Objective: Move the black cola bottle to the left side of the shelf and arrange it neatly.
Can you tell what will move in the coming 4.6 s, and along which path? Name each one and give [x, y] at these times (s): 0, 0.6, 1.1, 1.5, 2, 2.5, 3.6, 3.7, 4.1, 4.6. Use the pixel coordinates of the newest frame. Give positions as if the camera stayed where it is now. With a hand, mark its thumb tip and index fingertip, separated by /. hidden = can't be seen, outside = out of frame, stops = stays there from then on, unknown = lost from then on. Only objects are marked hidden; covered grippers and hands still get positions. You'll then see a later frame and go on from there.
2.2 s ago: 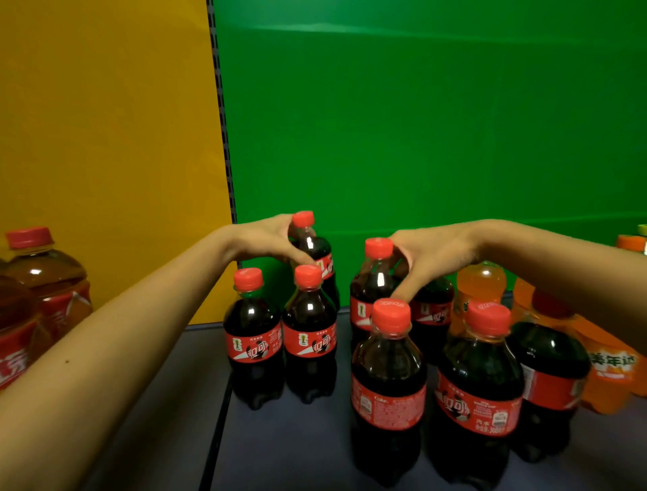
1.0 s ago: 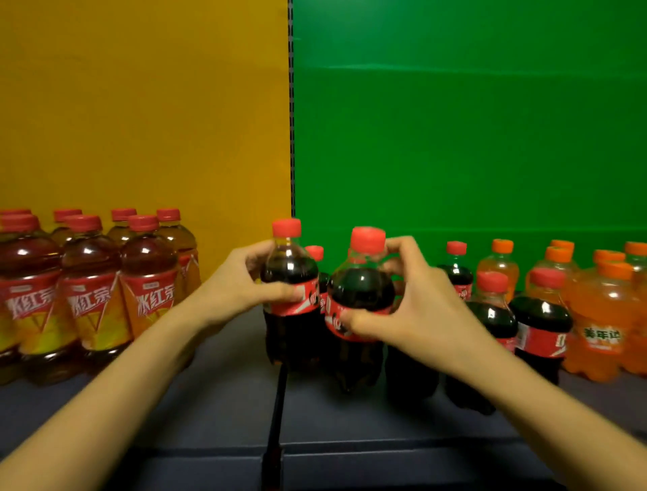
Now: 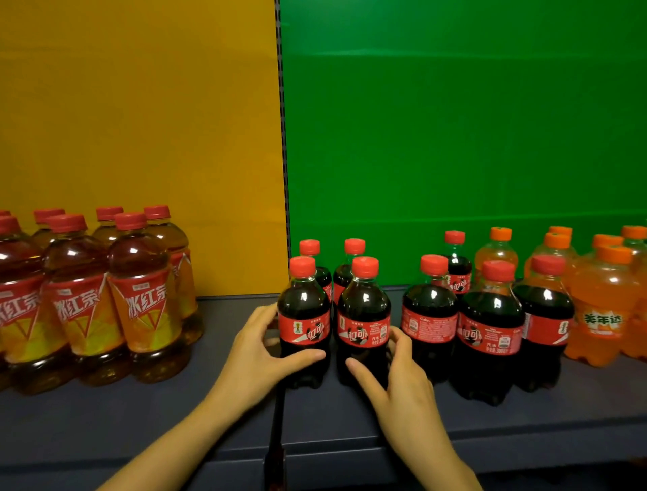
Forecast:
black cola bottle: [430, 319] [430, 319] [430, 319] [430, 319] [433, 318] [417, 304] [401, 294] [400, 293] [398, 289] [407, 265]
black cola bottle: [489, 332] [489, 332] [489, 332] [489, 332] [499, 331] [475, 315] [446, 294] [444, 293] [441, 288] [439, 268]
black cola bottle: [455, 268] [455, 268] [455, 268] [455, 268] [455, 268] [455, 268] [455, 268] [455, 268] [455, 268] [469, 275]
left hand: [328, 356]/[305, 297] [323, 346]/[307, 292] [320, 322]/[278, 257] [468, 304]/[426, 227] [460, 319]/[426, 270] [435, 298]/[421, 266] [410, 287]/[402, 260] [408, 286]/[402, 260] [405, 283]/[401, 256] [495, 266]/[476, 254]
right hand: [346, 358]/[375, 315] [343, 348]/[378, 311] [369, 350]/[379, 301] [490, 313]/[502, 249] [493, 340]/[483, 265] [465, 313]/[455, 269] [441, 288]/[422, 255] [439, 285]/[419, 252] [432, 279]/[413, 249] [456, 269]/[444, 241]

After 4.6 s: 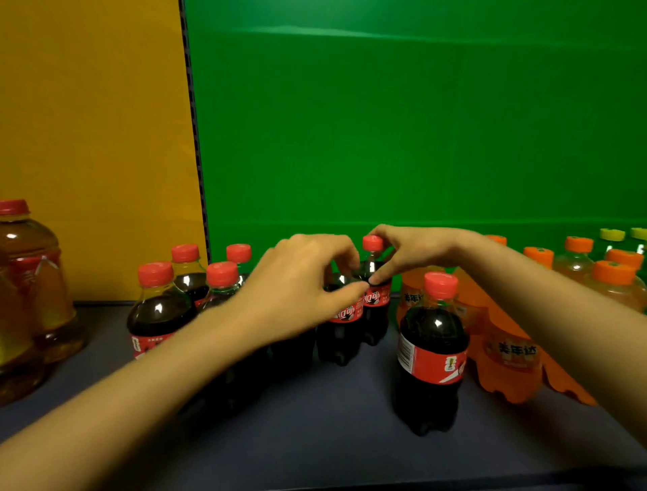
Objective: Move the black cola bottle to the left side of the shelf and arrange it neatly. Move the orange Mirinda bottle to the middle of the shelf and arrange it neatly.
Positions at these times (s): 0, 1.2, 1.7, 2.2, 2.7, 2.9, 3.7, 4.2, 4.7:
black cola bottle: [162, 324] [162, 324] [162, 324] [162, 324] [162, 324] [165, 340] [167, 338] [185, 337] [185, 337]
black cola bottle: [223, 296] [223, 296] [223, 296] [223, 296] [223, 296] [223, 296] [227, 340] [233, 337] [233, 337]
black cola bottle: [432, 354] [311, 357] [297, 346] [292, 337] stops
black cola bottle: [374, 291] [396, 297] [359, 344] [349, 343] [350, 339] [350, 338] [354, 332] stops
orange Mirinda bottle: [414, 289] [414, 289] [414, 289] [414, 289] [414, 289] [414, 289] [414, 289] [414, 289] [447, 281]
orange Mirinda bottle: [461, 319] [461, 319] [461, 319] [461, 319] [461, 319] [461, 319] [461, 319] [461, 319] [502, 308]
left hand: [374, 285]/[360, 270] [339, 404]/[300, 334] [322, 403]/[286, 329] [303, 393]/[277, 355] [194, 373]/[124, 283] [198, 394]/[185, 298] [213, 375]/[194, 302] [231, 311]/[212, 267] [462, 300]/[462, 281]
right hand: [369, 282]/[367, 248] [391, 307]/[384, 247] [358, 362]/[355, 296] [342, 357]/[352, 296] [321, 378]/[351, 292] [310, 387]/[345, 294] [307, 374]/[340, 297] [435, 288]/[433, 264] [475, 255]/[466, 241]

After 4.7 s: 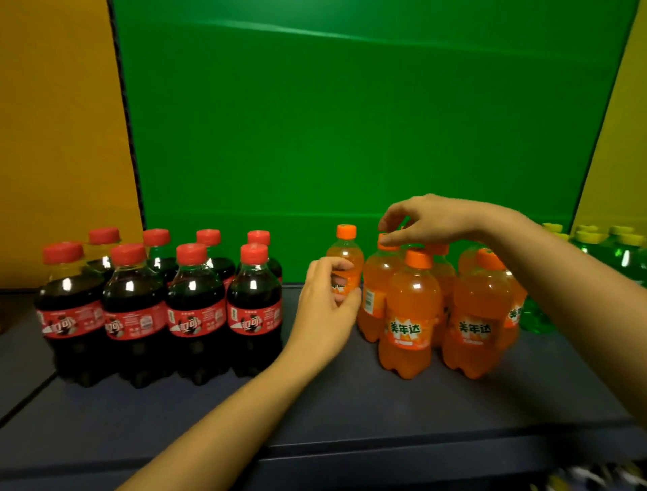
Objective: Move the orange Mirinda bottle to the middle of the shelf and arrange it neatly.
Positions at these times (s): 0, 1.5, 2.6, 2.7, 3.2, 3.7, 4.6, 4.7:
orange Mirinda bottle: [345, 265] [322, 276] [327, 245] stops
orange Mirinda bottle: [381, 289] [365, 278] [369, 240] stops
orange Mirinda bottle: [411, 316] [411, 316] [381, 312] [365, 310] [334, 302] [332, 299] [337, 318] [337, 320]
orange Mirinda bottle: [442, 283] [442, 283] [434, 299] [431, 301] [385, 304] [377, 300] [373, 306] [373, 306]
left hand: [358, 283]/[355, 265] [342, 294]/[314, 273] [420, 342]/[370, 293] [404, 339]/[352, 289] [355, 332]/[323, 293] [351, 328]/[323, 285] [421, 258]/[403, 238] [431, 242]/[409, 218]
right hand: [377, 242]/[377, 231] [355, 269]/[354, 241] [433, 295]/[414, 260] [426, 294]/[411, 260] [373, 300]/[372, 244] [363, 319]/[387, 260] [452, 318]/[488, 256] [442, 312]/[471, 254]

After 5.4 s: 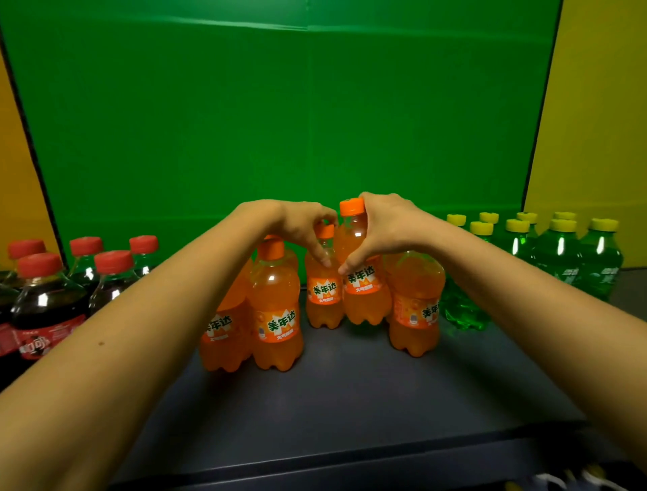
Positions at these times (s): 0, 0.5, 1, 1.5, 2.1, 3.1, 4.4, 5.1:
orange Mirinda bottle: [225, 326] [225, 326] [225, 326] [225, 326] [225, 326] [225, 326] [221, 303] [224, 305]
orange Mirinda bottle: [325, 280] [320, 280] [319, 280] [317, 241] stops
orange Mirinda bottle: [403, 238] [403, 238] [403, 238] [403, 238] [413, 274] [358, 313] [327, 305] [326, 306]
orange Mirinda bottle: [416, 302] [416, 302] [416, 302] [416, 302] [465, 295] [404, 304] [378, 299] [377, 299]
left hand: [330, 265]/[337, 228] [327, 265]/[330, 234] [326, 264]/[329, 234] [364, 237]/[355, 207] [427, 270]/[403, 235] [381, 307]/[338, 251] [275, 324]/[179, 267] [270, 333]/[228, 278]
right hand: [335, 273]/[354, 222] [345, 275]/[351, 219] [350, 282]/[351, 224] [403, 282]/[432, 239] [439, 310]/[462, 281] [382, 314]/[402, 281] [352, 329]/[375, 267] [336, 349]/[384, 265]

